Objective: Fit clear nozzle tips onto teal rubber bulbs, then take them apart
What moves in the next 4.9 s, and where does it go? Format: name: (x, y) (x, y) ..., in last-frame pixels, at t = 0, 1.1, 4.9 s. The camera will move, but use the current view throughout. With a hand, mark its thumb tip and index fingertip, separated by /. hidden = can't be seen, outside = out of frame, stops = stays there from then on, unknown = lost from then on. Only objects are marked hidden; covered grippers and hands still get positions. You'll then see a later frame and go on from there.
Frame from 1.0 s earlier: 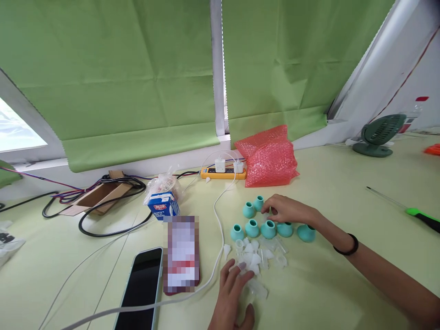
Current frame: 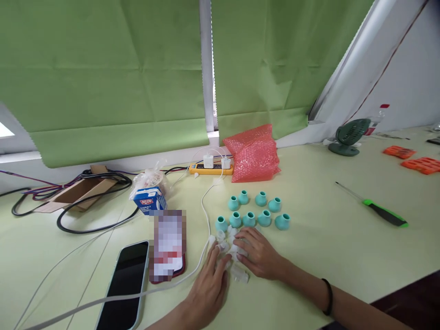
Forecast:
left hand: (223, 276)/(232, 257) (228, 268)/(227, 244) (239, 286)/(244, 270)
right hand: (239, 257)/(232, 245) (252, 293)/(245, 281) unknown

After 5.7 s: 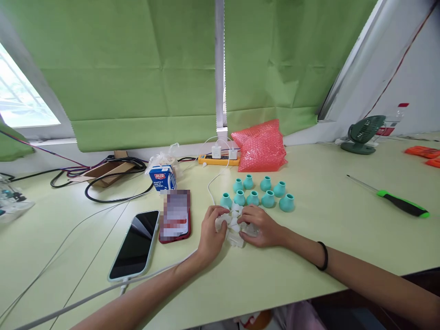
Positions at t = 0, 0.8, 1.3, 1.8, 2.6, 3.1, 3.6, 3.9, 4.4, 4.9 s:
clear nozzle tube: hidden (253, 234) (253, 233) (244, 220) (243, 225) stops
left hand: (224, 223)/(231, 215) (237, 237)/(241, 232) (235, 234)/(241, 234) (239, 230)/(240, 229) (235, 229)/(243, 224) (234, 233)/(246, 221) (235, 234)/(246, 222) (234, 235)/(246, 223) stops
right hand: (242, 231)/(239, 226) (254, 240)/(254, 232) (254, 238)/(253, 233) (243, 225)/(238, 217) (241, 218)/(239, 233) stops

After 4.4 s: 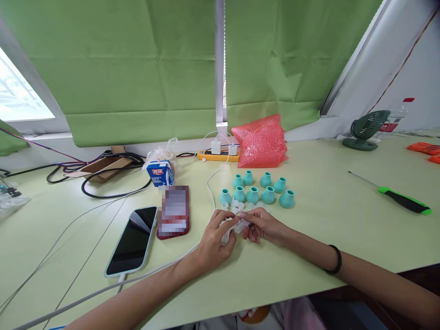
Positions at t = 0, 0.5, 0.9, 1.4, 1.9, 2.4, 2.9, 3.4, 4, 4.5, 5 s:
teal rubber bulb: (253, 195) (253, 195) (253, 195) (253, 195) (253, 195) (253, 195) (253, 195) (253, 195) (251, 195) (245, 231) (248, 235)
clear nozzle tube: (241, 222) (241, 223) (241, 223) (236, 224) (237, 229) (239, 231) (239, 231) (238, 227) (233, 229) (224, 227) (229, 233)
left hand: (232, 231)/(245, 221) (232, 232)/(245, 223) (233, 233)/(245, 226) (235, 237)/(236, 219) (242, 237)/(242, 230) (241, 241)/(243, 228) (241, 240)/(243, 227) (240, 235)/(242, 226) (234, 240)/(237, 227) (223, 235)/(224, 223) (230, 238)/(230, 230)
right hand: (239, 212)/(241, 228) (240, 214)/(239, 228) (240, 216)/(238, 230) (244, 220)/(242, 221) (243, 230)/(247, 229) (244, 233)/(246, 229) (243, 235)/(244, 230) (245, 228)/(242, 221) (250, 197)/(255, 193) (244, 238)/(239, 224) (241, 236)/(236, 230)

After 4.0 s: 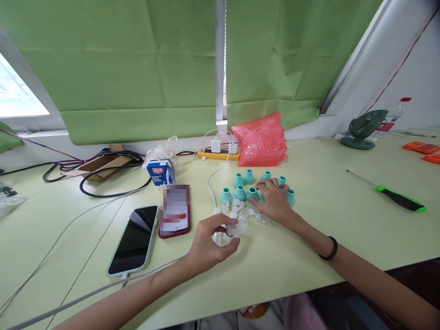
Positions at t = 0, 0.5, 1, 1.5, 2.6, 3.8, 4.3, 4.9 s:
teal rubber bulb: (252, 194) (248, 230) (250, 234) (251, 239) (253, 225) (252, 233) (253, 236) (253, 237)
clear nozzle tube: (236, 228) (227, 227) (231, 232) (234, 241) (237, 223) (234, 232) (234, 236) (234, 236)
left hand: (237, 239)/(239, 226) (225, 235)/(227, 223) (233, 237)/(233, 230) (235, 247)/(238, 237) (219, 234)/(214, 234) (227, 238)/(228, 235) (228, 243)/(227, 241) (229, 245)/(230, 240)
right hand: (251, 196)/(256, 192) (247, 237)/(242, 224) (244, 235)/(239, 230) (245, 241)/(241, 238) (240, 232)/(239, 226) (241, 240)/(237, 227) (242, 244)/(237, 230) (242, 244)/(236, 233)

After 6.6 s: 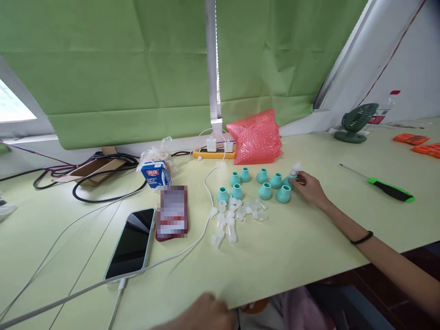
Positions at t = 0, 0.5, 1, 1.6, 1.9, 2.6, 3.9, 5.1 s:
right hand: (289, 180)/(291, 176) (305, 178)/(314, 169) (237, 229)/(230, 221) (244, 224)/(238, 222) (246, 220)/(238, 218) (237, 225)/(232, 214) (235, 224)/(225, 220) (232, 214)/(232, 216)

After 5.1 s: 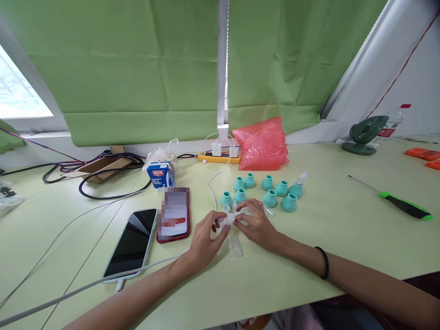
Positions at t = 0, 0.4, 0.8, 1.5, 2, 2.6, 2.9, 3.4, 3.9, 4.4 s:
clear nozzle piece: (228, 219) (231, 223) (230, 225) (231, 226) (231, 227) (234, 225) (238, 233) (239, 234) (239, 234) (233, 226)
left hand: (227, 226)/(227, 219) (233, 232)/(231, 221) (233, 233)/(233, 222) (234, 233)/(233, 222) (233, 234)/(234, 224) (233, 235)/(232, 226) (236, 242)/(236, 237) (233, 242)/(237, 242) (233, 242)/(237, 241) (230, 237)/(229, 233)
right hand: (236, 219)/(236, 221) (239, 227)/(236, 227) (239, 229)/(234, 226) (240, 229)/(233, 225) (240, 232)/(232, 228) (240, 231)/(234, 217) (237, 241)/(233, 233) (237, 243)/(235, 234) (238, 243)/(233, 232) (243, 220)/(236, 208)

